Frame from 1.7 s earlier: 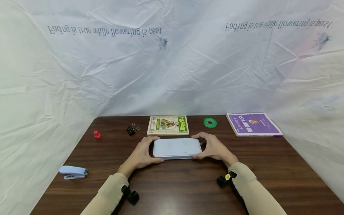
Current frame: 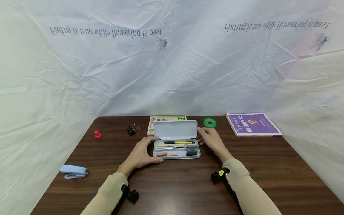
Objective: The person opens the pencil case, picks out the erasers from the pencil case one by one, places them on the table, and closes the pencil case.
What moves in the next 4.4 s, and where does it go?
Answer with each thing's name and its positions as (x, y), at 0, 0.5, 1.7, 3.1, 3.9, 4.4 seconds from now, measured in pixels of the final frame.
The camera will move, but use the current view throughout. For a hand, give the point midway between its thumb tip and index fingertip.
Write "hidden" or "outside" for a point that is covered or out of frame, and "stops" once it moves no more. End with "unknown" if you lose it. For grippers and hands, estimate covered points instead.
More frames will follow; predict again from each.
gray eraser: (182, 153) (182, 153) (210, 135) hidden (227, 143) (227, 143)
white eraser: (191, 146) (191, 146) (191, 146) (191, 146) (190, 144) (204, 132)
right hand: (199, 131) (200, 129) (212, 135) (200, 133) (190, 146) (206, 134)

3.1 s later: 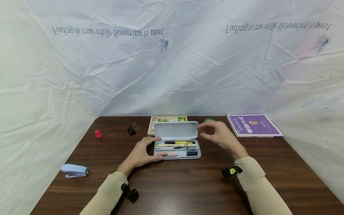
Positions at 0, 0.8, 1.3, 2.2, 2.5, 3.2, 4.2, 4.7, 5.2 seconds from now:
white eraser: (192, 146) (191, 145) (205, 132) (230, 152) (230, 152) hidden hidden hidden (231, 152)
blue-gray eraser: hidden hidden hidden hidden hidden (192, 150) (191, 150) (196, 142) (210, 138)
right hand: (201, 133) (191, 146) (206, 134) (231, 154) (229, 152) (196, 140) (190, 152) (197, 142) (212, 140)

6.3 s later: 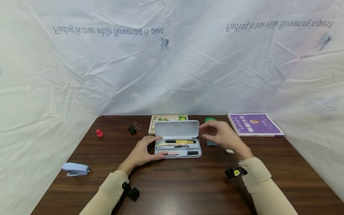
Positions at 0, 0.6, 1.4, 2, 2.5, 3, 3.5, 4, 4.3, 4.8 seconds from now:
black eraser: (193, 153) (192, 153) (207, 141) (214, 149) (215, 152) stops
right hand: (202, 135) (191, 154) (208, 141) (214, 151) (213, 145) (205, 126) (180, 133) (172, 150) (171, 152) (170, 154)

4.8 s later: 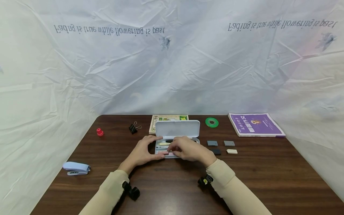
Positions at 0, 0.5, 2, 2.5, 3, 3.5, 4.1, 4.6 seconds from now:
white eraser: (173, 151) (178, 142) (235, 162) stops
light pink eraser: (172, 153) (172, 153) (172, 153) (172, 153) (172, 153) (173, 154) (184, 142) (225, 143)
right hand: (170, 154) (178, 143) (232, 153) (203, 136) (174, 146) (171, 155) (184, 142) (227, 146)

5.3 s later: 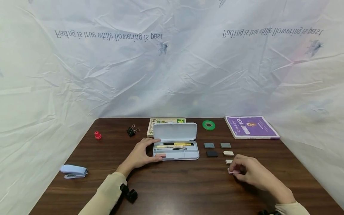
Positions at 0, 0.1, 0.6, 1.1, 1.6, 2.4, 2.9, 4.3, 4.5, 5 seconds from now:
salmon pink eraser: (161, 155) (161, 155) (161, 155) (161, 155) (161, 155) (166, 146) (197, 139) (215, 163) stops
right hand: (234, 174) (233, 175) (221, 152) (189, 139) (166, 148) (165, 148) (199, 141) (214, 161) (209, 146) (188, 134)

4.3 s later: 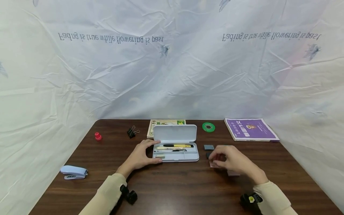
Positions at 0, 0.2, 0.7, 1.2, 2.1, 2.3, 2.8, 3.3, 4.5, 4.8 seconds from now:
pale green eraser: (160, 156) (160, 156) (160, 156) (160, 156) (160, 153) (164, 147) (192, 137) (210, 146) (217, 174) (218, 176)
right hand: (213, 162) (209, 147) (188, 136) (160, 145) (159, 154) (163, 148) (193, 139) (212, 149) (217, 178) (216, 179)

